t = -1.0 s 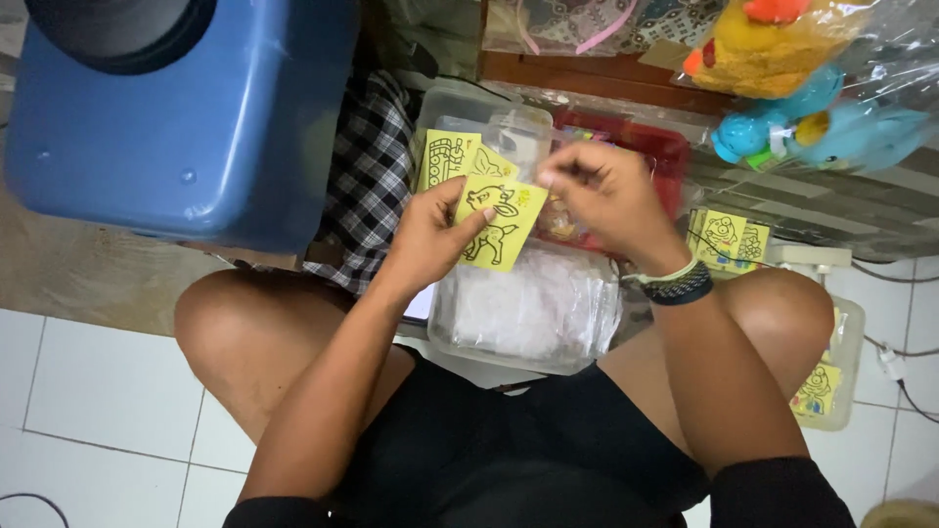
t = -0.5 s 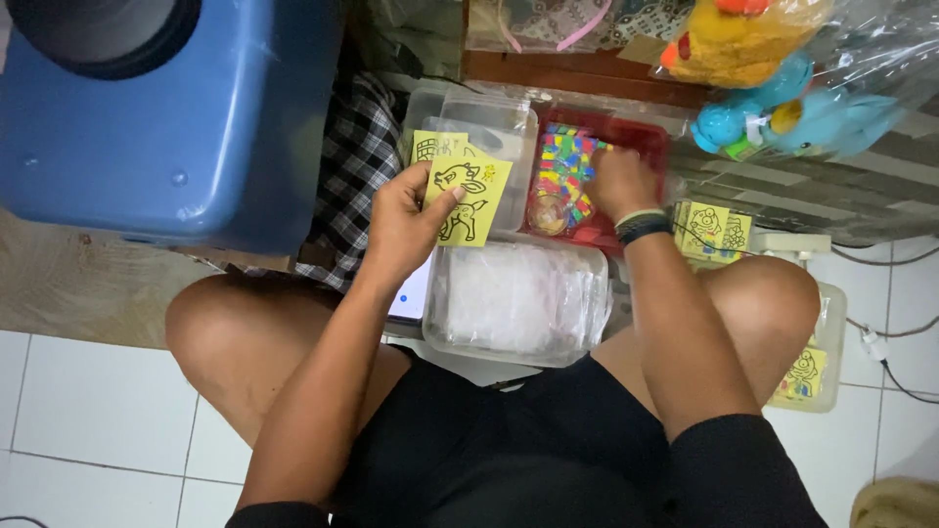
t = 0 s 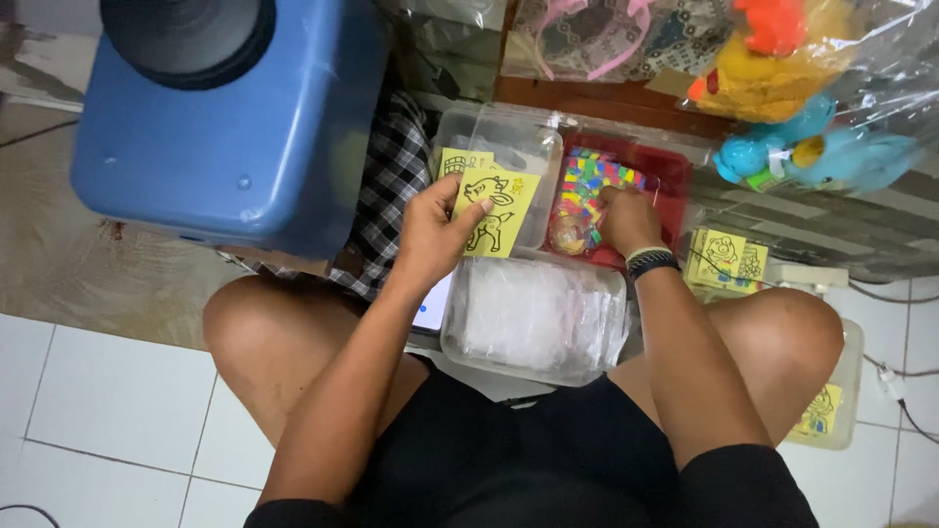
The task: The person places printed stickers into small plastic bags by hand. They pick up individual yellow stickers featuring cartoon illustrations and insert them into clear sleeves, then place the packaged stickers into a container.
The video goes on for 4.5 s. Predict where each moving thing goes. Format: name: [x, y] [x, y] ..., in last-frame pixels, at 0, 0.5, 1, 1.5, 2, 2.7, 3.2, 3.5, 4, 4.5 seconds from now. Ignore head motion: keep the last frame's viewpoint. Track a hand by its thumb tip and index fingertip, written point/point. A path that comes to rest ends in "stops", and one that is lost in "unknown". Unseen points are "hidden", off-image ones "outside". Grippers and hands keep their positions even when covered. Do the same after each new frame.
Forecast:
yellow deer sticker in clear sleeve: [493, 211] [497, 217] [531, 233] [532, 236] [529, 226] [498, 208] [479, 203] [483, 203] [487, 208] [517, 224]
small multicolored packet: hidden [627, 171] [593, 183] [549, 224] [531, 241] [511, 224] [499, 221] [503, 222] [506, 226] [521, 241]
left hand: [486, 207]/[486, 188] [486, 213]/[488, 195] [517, 236]/[522, 220] [517, 240]/[523, 226] [516, 226]/[523, 212] [484, 210]/[487, 187] [467, 203]/[468, 180] [473, 202]/[472, 183] [475, 205]/[474, 192] [499, 227]/[499, 205]
right hand: [603, 219]/[601, 207] [645, 172]/[619, 151] [594, 171]/[599, 162] [557, 222]/[560, 208] [570, 203]/[578, 182] [568, 247]/[563, 250] [569, 245]/[557, 248] [559, 228]/[567, 227] [548, 234]/[553, 225] [649, 145]/[676, 140]

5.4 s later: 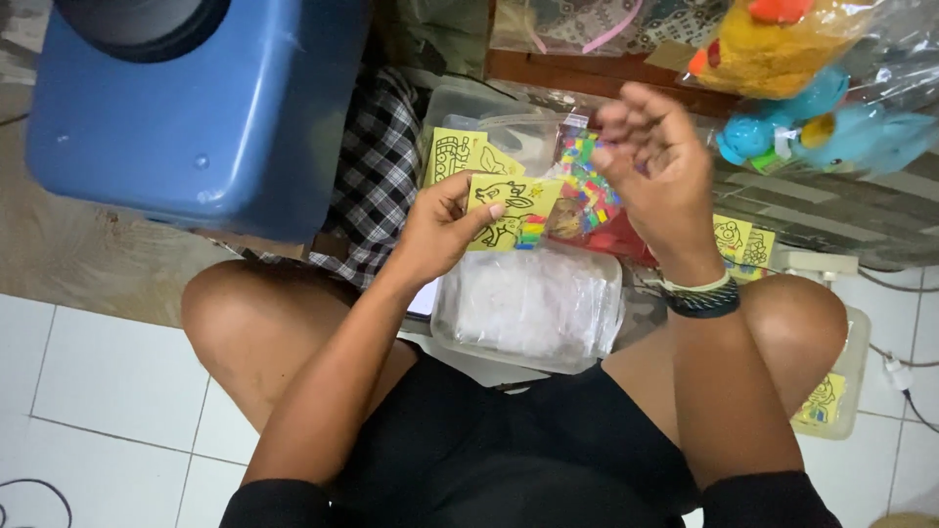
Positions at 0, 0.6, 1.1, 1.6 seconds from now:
left hand: [496, 212]/[500, 195] [502, 205]/[502, 201] [489, 197]/[464, 124] [484, 193]/[488, 161]
right hand: [590, 151]/[624, 92] [545, 188]/[542, 202] [560, 161]/[551, 181] [538, 187]/[551, 136]

